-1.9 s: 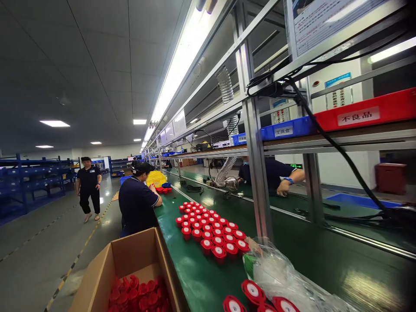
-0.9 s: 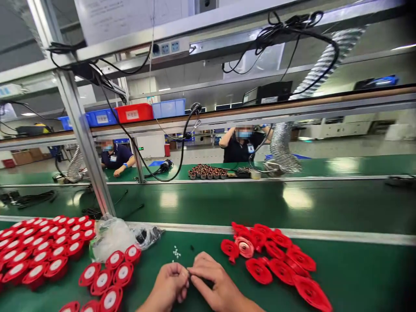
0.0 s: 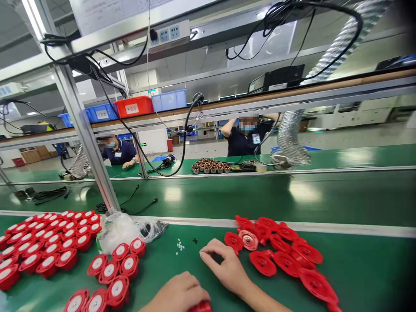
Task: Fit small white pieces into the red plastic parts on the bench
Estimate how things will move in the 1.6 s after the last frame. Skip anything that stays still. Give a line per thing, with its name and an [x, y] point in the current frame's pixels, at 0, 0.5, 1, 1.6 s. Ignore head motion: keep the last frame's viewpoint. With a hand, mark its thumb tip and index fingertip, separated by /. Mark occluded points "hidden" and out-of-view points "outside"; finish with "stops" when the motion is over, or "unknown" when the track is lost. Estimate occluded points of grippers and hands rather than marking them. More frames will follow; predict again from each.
red plastic part: [201, 307] [186, 274] [186, 272] [185, 267]
left hand: outside/[213, 310] [183, 250]/[188, 263] [185, 252]/[190, 264] [186, 254]/[188, 255]
right hand: [202, 252]/[202, 259] [197, 275]/[191, 277] [194, 276]/[191, 280] [190, 284]/[187, 252]

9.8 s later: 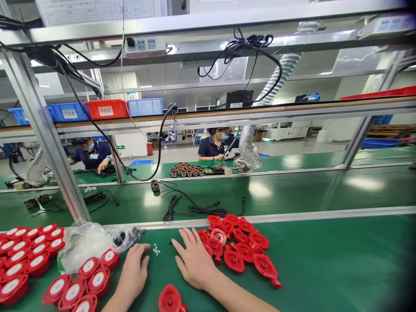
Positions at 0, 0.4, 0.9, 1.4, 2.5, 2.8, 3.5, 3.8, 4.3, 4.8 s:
red plastic part: [170, 300] [170, 300] [170, 300] [170, 300] [170, 300] [170, 300] [170, 300] [170, 300] [170, 300] [169, 271]
left hand: [149, 255]/[152, 248] [148, 252]/[156, 245] [148, 248]/[151, 248] [148, 246]/[151, 248] [172, 255]/[170, 268] [172, 255]/[169, 268] [170, 253]/[168, 267] [170, 254]/[167, 268] [172, 257]/[167, 271] [180, 265]/[175, 272]
right hand: [174, 257]/[172, 241] [174, 257]/[173, 243] [177, 261]/[172, 266] [180, 264]/[177, 267] [174, 256]/[175, 263] [175, 257]/[174, 263] [174, 261]/[165, 264] [173, 264]/[167, 269] [173, 261]/[172, 265] [177, 254]/[177, 257]

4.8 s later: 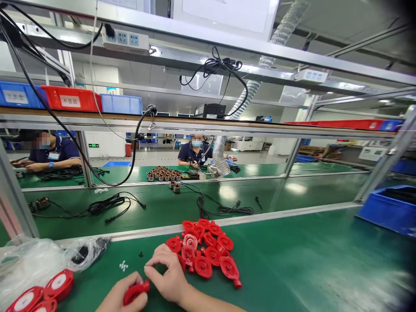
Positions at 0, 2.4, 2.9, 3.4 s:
red plastic part: [135, 292] hidden hidden [148, 280]
right hand: [147, 269]/[146, 273] [193, 220]/[196, 226] [251, 214]/[249, 218] [266, 230]/[259, 234]

